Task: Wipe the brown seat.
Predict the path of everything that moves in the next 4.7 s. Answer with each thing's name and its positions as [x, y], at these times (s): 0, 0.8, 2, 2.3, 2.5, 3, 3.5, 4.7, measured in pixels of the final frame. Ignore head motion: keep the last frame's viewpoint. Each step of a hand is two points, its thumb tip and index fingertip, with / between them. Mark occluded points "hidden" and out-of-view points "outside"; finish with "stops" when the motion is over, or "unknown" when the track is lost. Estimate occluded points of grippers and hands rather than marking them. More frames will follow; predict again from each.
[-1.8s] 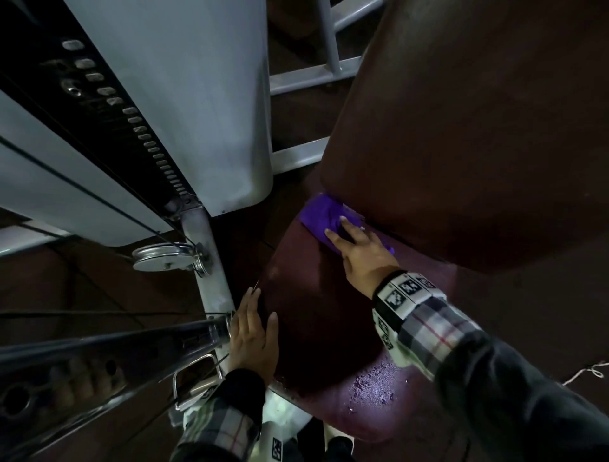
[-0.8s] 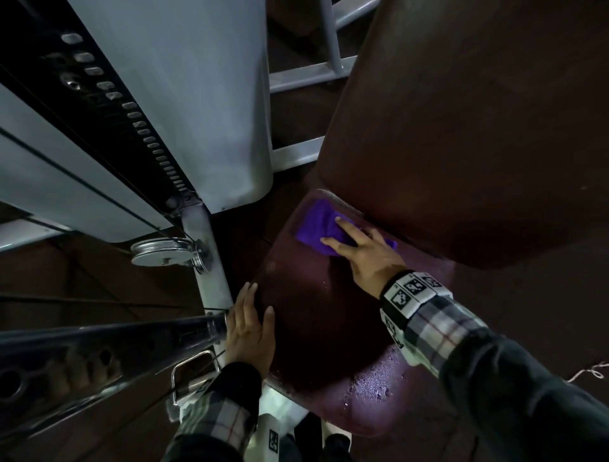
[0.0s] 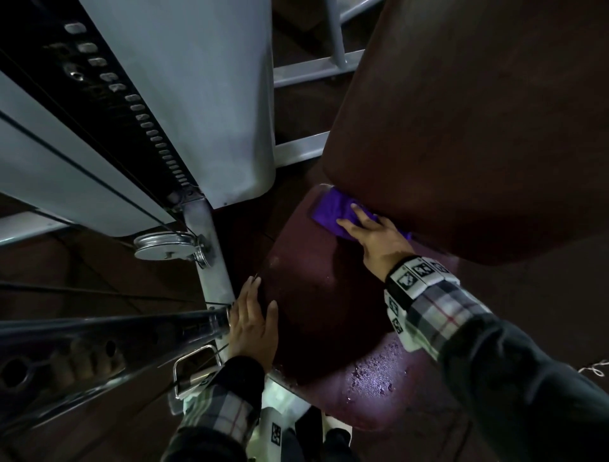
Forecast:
purple cloth: [344, 215] [359, 226] [403, 255] [395, 249] [399, 267] [418, 261] [422, 321] [425, 292]
right hand: [369, 245]/[336, 216] [377, 252]/[349, 224] [427, 289]/[400, 261] [409, 283]/[386, 252] [420, 305]/[400, 280] [419, 288]/[419, 264] [408, 341]/[412, 303] [415, 308]/[423, 272]

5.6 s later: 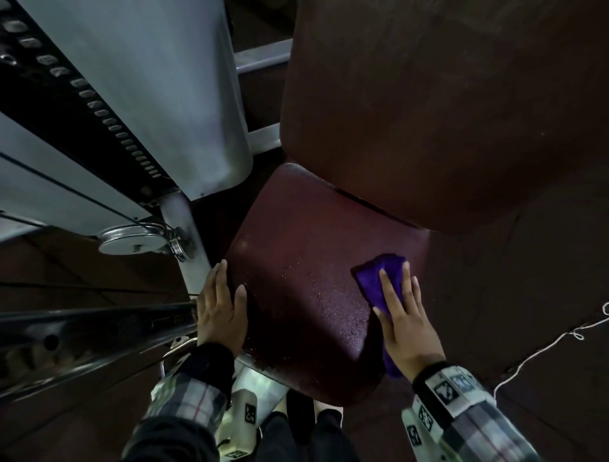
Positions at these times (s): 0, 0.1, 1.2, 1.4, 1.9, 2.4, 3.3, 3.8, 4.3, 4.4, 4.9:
purple cloth: [385, 290] [385, 287] [333, 271] [357, 284] [305, 250] [329, 236] [265, 233] [283, 223] [316, 265] [342, 270] [376, 292]
left hand: [241, 288]/[223, 261] [242, 288]/[224, 260] [240, 289]/[223, 258] [241, 286]/[223, 258] [235, 305]/[215, 276] [237, 302]/[215, 276] [232, 306]/[213, 276] stops
right hand: [373, 306]/[388, 267] [373, 302]/[386, 263] [335, 296]/[313, 256] [371, 313]/[339, 270] [306, 267]/[283, 230] [327, 253]/[311, 216] [260, 252]/[235, 219] [288, 240]/[259, 208] [332, 286]/[296, 255] [354, 292]/[325, 259] [384, 318]/[375, 279]

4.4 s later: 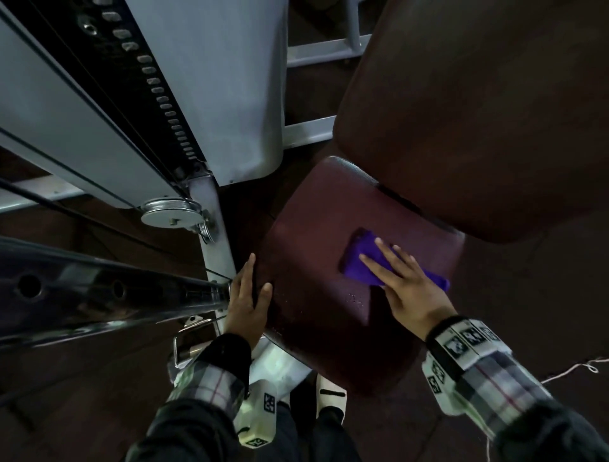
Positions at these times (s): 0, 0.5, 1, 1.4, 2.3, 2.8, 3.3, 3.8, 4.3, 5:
purple cloth: [379, 264] [409, 289] [427, 320] [408, 321] [395, 306] [378, 304] [362, 265] [371, 266] [369, 283] [392, 353]
right hand: [387, 287]/[364, 250] [413, 316]/[411, 276] [431, 344]/[428, 307] [415, 347]/[394, 312] [408, 337]/[378, 301] [368, 330]/[348, 296] [351, 282]/[336, 246] [366, 284]/[348, 247] [371, 306]/[347, 275] [378, 371]/[390, 337]

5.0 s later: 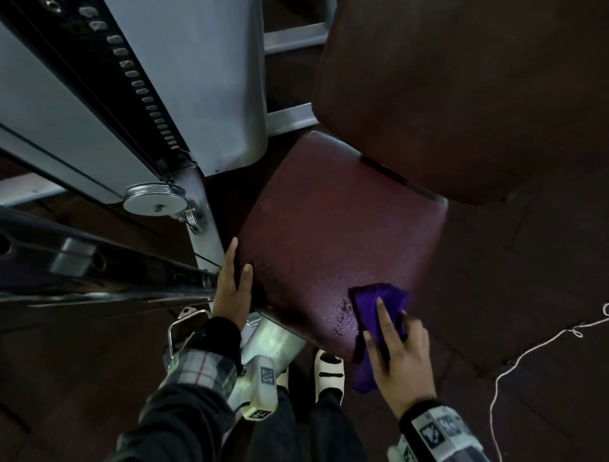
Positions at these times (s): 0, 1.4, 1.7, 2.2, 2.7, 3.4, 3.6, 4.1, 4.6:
purple cloth: [380, 317] [382, 317] [355, 298] [369, 297] [365, 331] [346, 320] [333, 290] [337, 303] [315, 297]
left hand: [248, 264]/[235, 238] [249, 265]/[235, 237] [248, 266]/[235, 239] [248, 265]/[234, 238] [247, 266]/[234, 240] [247, 266]/[235, 241] [246, 267]/[234, 242] [248, 267]/[234, 241] [335, 300]/[304, 279]
right hand: [367, 335]/[378, 302] [378, 337]/[379, 305] [354, 322]/[343, 290] [381, 320]/[360, 292] [382, 358]/[352, 332] [352, 345]/[315, 322] [333, 314]/[305, 281] [340, 325]/[315, 302] [363, 282]/[357, 261]

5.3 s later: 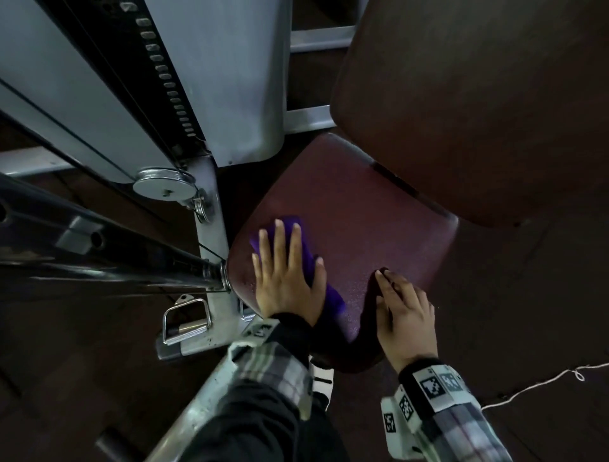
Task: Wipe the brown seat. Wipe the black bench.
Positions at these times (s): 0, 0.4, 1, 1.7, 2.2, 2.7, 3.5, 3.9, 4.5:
purple cloth: [297, 262] [276, 283] [260, 273] [258, 267] [274, 364] hidden hidden hidden hidden
left hand: [319, 262]/[295, 229] [308, 284]/[275, 254] [274, 269]/[240, 242] [271, 260]/[237, 231] [276, 347]/[248, 316] unknown

